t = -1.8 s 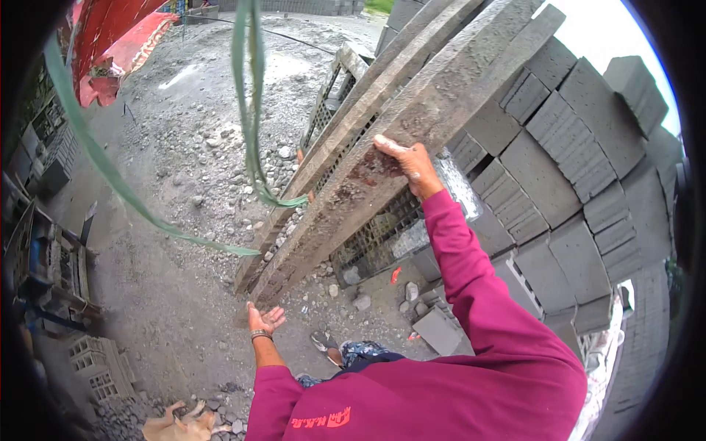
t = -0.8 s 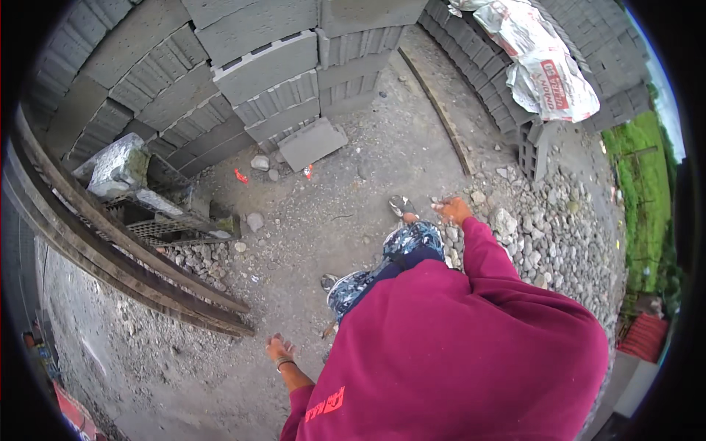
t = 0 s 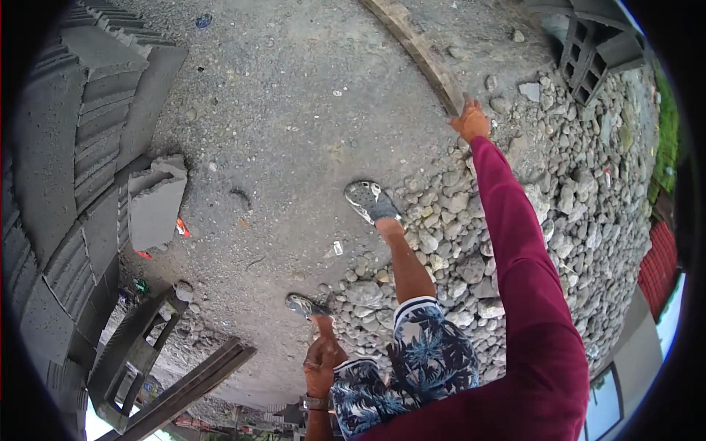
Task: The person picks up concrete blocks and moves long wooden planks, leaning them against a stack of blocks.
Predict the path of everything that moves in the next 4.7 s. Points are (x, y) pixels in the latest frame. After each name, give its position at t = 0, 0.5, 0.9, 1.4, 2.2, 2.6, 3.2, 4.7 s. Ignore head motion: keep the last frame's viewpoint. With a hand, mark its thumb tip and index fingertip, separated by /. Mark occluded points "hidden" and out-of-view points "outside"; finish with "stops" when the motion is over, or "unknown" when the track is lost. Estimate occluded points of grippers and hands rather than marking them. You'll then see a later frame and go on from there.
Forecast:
long wooden plank: (397, 29) (330, 25) (142, 117) (212, 318) (307, 411) outside outside (155, 405)
left hand: (330, 350)/(323, 341) (315, 316)/(311, 310) (281, 312)/(257, 289) outside/(318, 438) outside (311, 435)/(303, 433) (330, 414)/(321, 415) (229, 419)/(233, 418)
right hand: (452, 120)/(466, 96) (413, 159)/(426, 134) (315, 396)/(312, 361) (260, 326)/(281, 283) (236, 309)/(246, 279) unknown

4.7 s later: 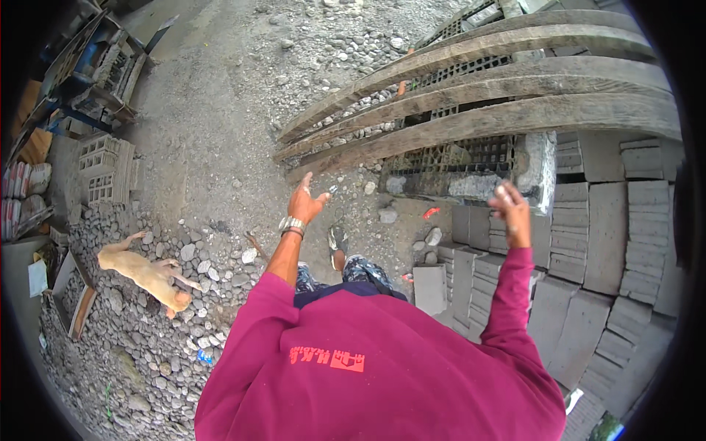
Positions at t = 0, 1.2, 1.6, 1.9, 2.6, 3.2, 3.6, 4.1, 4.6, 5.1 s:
left hand: (324, 198)/(307, 175) (227, 133)/(251, 133) (173, 268)/(177, 275) (199, 237)/(205, 243) (141, 75)/(144, 82) (174, 8)/(176, 13) (168, 12)/(170, 17) outside outside outside
right hand: (502, 194)/(503, 188) (325, 172)/(333, 170) (360, 186)/(362, 196) (316, 83)/(318, 88) (275, 30)/(283, 39) outside outside outside outside outside

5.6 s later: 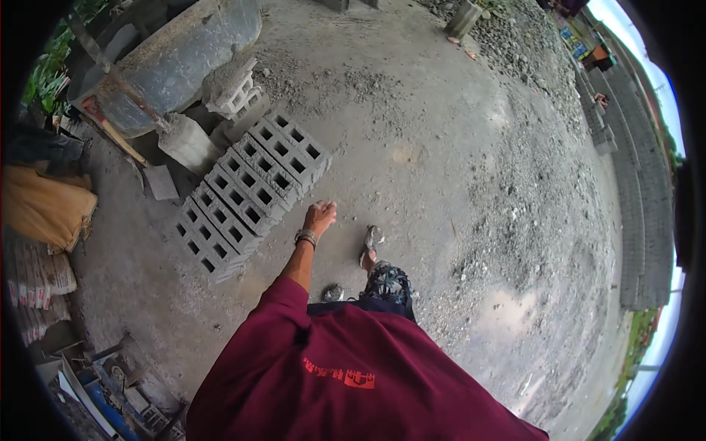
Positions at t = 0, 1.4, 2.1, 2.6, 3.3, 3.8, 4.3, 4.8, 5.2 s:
left hand: (334, 204)/(333, 209) (276, 5)/(276, 11) (269, 8)/(270, 11) outside/(249, 1) outside outside outside outside outside
right hand: (419, 349)/(418, 344) (379, 43)/(380, 47) outside outside outside outside outside outside outside

